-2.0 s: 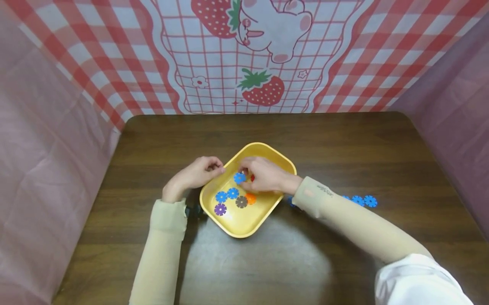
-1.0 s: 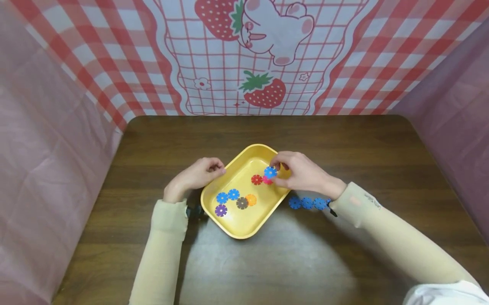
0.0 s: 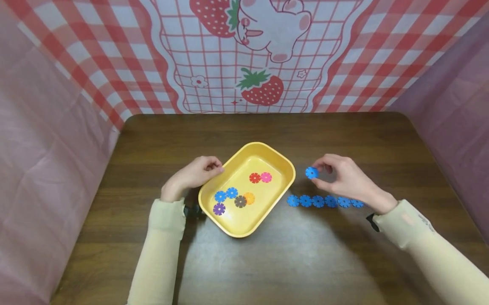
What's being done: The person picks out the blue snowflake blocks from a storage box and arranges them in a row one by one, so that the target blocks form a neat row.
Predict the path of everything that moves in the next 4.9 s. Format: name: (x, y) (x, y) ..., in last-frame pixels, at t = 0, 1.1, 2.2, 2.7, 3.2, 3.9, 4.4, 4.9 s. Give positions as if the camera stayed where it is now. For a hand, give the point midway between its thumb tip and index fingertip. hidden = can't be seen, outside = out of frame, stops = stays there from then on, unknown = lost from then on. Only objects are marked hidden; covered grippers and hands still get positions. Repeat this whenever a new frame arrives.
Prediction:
blue snowflake block: (311, 173) (370, 188) (383, 200) stops
right hand: (317, 176) (373, 191) (387, 200) (383, 189) (353, 179) (293, 176) (261, 178) (242, 188)

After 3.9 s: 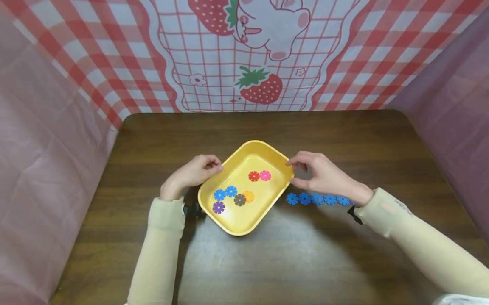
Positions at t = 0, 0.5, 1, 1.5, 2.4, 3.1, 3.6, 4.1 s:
blue snowflake block: (231, 191) (231, 191) (231, 191) (231, 191) (232, 188) (247, 179) (269, 174) (295, 171)
right hand: (292, 174) (260, 177) (241, 187) (235, 191) (235, 189) (251, 179) (272, 175) (297, 173)

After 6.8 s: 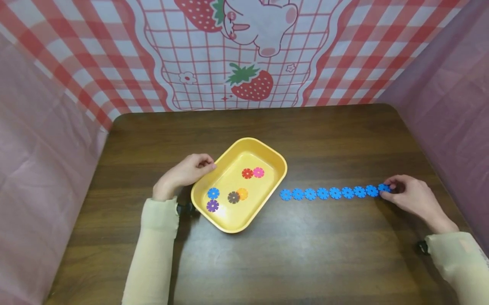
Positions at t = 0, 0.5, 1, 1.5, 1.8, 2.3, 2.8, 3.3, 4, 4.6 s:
right hand: (384, 188) (386, 185) (365, 175) (331, 166) (311, 165) (278, 167) (244, 174) (222, 187) (218, 193) (224, 194)

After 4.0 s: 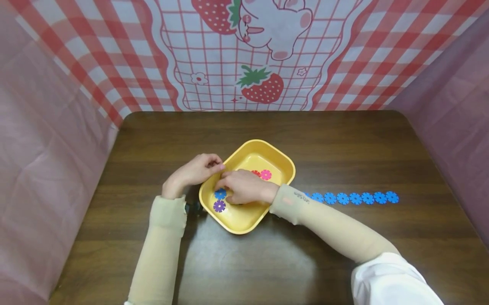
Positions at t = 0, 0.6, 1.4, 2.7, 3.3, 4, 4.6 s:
blue snowflake block: (220, 194) (225, 194) (229, 195) (269, 174) (314, 166) (373, 171) (398, 184)
right hand: (225, 194) (231, 194) (234, 197) (274, 176) (317, 169) (376, 173) (400, 184)

